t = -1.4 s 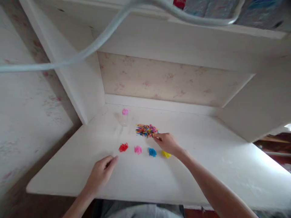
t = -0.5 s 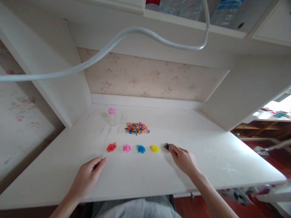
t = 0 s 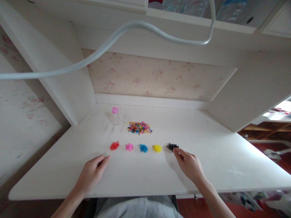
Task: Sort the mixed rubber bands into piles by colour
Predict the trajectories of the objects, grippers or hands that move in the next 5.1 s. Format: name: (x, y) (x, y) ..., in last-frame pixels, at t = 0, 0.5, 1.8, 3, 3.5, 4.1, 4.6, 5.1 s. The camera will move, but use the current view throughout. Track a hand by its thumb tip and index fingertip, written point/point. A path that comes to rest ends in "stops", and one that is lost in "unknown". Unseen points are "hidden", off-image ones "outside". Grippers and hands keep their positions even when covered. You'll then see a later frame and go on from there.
yellow rubber band: hidden hidden (145, 131) (153, 138) (157, 147) hidden hidden hidden
left hand: (110, 158)/(101, 169) (109, 158)/(103, 169) (109, 158)/(103, 169) (110, 158)/(102, 169) (110, 159)/(103, 169) (137, 147)/(136, 152) (152, 132)/(152, 133) (153, 131)/(153, 132)
right hand: (176, 152)/(173, 151) (155, 140)/(154, 140) (145, 130)/(146, 132) (157, 138)/(154, 140) (164, 146)/(158, 147) (172, 160)/(169, 157) stops

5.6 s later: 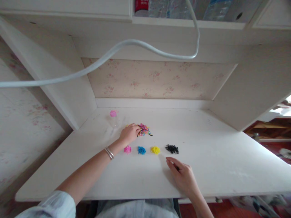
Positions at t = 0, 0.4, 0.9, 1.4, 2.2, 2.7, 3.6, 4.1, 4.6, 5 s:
pink rubber band: (139, 129) (132, 136) (127, 149) (127, 149) hidden hidden hidden hidden hidden hidden
blue rubber band: hidden hidden (150, 132) (150, 132) (150, 132) (149, 132) (141, 150) hidden hidden hidden
left hand: (140, 130)/(140, 132) (131, 137)/(133, 137) (126, 149)/(126, 152) (126, 149)/(126, 152) (118, 158)/(119, 158) (117, 159)/(119, 159) (118, 159)/(120, 160) (120, 157)/(123, 158) (135, 136)/(135, 138) (136, 133)/(135, 135)
right hand: (169, 161)/(166, 160) (168, 162)/(166, 160) (168, 162)/(166, 160) (168, 162)/(166, 160) (152, 132)/(150, 132) (151, 133)/(150, 134) (143, 150)/(142, 153) (147, 153)/(145, 156) (155, 165)/(152, 167) (156, 166)/(152, 168)

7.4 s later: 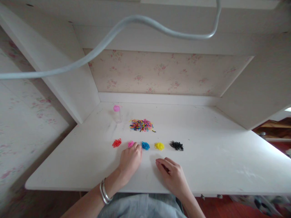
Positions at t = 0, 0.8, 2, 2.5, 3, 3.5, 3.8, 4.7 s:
blue rubber band: (142, 145) (136, 142) hidden hidden hidden hidden hidden hidden
black rubber band: (154, 131) (154, 131) (154, 131) (158, 129) (178, 144) hidden hidden hidden
yellow rubber band: hidden hidden hidden hidden hidden hidden (153, 129) (161, 144)
left hand: (140, 149)/(140, 151) (120, 159)/(123, 160) (121, 159)/(123, 160) (121, 159)/(123, 160) (122, 160)/(124, 161) (145, 139)/(146, 140) (154, 130)/(153, 131) (156, 144)/(159, 147)
right hand: (160, 162)/(155, 164) (144, 141)/(139, 142) (156, 132)/(156, 132) (161, 128)/(160, 131) (181, 144)/(178, 146) (189, 153)/(187, 154) (192, 154)/(188, 153) (190, 154)/(186, 154)

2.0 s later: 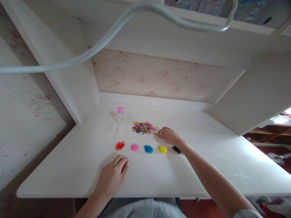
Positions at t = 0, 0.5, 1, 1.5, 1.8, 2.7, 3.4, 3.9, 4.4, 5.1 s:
black rubber band: (156, 134) (161, 132) (181, 148) hidden hidden hidden hidden hidden hidden hidden
yellow rubber band: hidden hidden hidden hidden (157, 132) (166, 148) hidden hidden hidden hidden
left hand: (127, 163)/(128, 163) (127, 163)/(128, 164) (128, 163)/(129, 164) (151, 142)/(151, 144) (158, 133)/(156, 134) (162, 147)/(164, 150) (131, 156)/(134, 155) (122, 160)/(125, 159) (121, 160)/(124, 159) (121, 160)/(124, 161)
right hand: (160, 135)/(159, 135) (165, 131)/(163, 134) (185, 148)/(181, 150) (194, 157)/(190, 158) (196, 158)/(192, 157) (194, 158)/(190, 158) (191, 155)/(187, 154) (158, 134)/(157, 136) (155, 131)/(154, 131) (154, 130)/(154, 131)

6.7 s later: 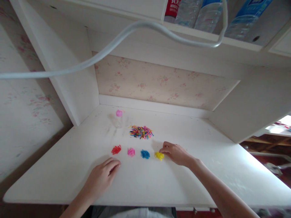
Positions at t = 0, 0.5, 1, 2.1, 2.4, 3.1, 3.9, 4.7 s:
yellow rubber band: hidden hidden hidden (149, 133) (150, 133) (161, 153) hidden hidden
left hand: (118, 166)/(121, 166) (118, 165)/(121, 166) (148, 147)/(148, 148) (151, 136)/(151, 138) (152, 136)/(151, 138) (163, 153)/(160, 153) (135, 150)/(130, 159) (108, 161)/(103, 171)
right hand: (164, 152)/(159, 154) (167, 151)/(162, 152) (175, 169)/(171, 168) (175, 169)/(170, 168) (175, 170)/(170, 168) (175, 169)/(169, 168) (173, 168)/(169, 169) (152, 137)/(152, 140)

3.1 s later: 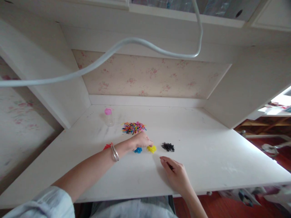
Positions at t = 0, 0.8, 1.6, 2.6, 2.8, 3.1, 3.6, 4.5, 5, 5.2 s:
pink rubber band: hidden hidden (141, 131) (125, 147) (123, 148) (123, 148) hidden hidden hidden hidden
blue rubber band: (140, 135) (140, 135) (140, 135) (140, 135) (140, 135) (140, 135) (140, 135) (140, 135) (136, 148) (135, 152)
left hand: (153, 146)/(150, 147) (121, 146)/(117, 156) (96, 159)/(92, 170) (96, 160)/(92, 170) (96, 160)/(92, 170) (96, 160)/(92, 170) (107, 156)/(102, 167) (139, 135)/(140, 135) (133, 147)/(135, 150) (135, 147)/(135, 149)
right hand: (163, 160)/(159, 160) (162, 159)/(159, 161) (143, 131)/(144, 134) (127, 149)/(129, 153) (126, 151)/(127, 154) (126, 151)/(128, 156) (143, 168)/(141, 172) (146, 171)/(142, 173) (146, 172)/(143, 175) (146, 171)/(143, 175)

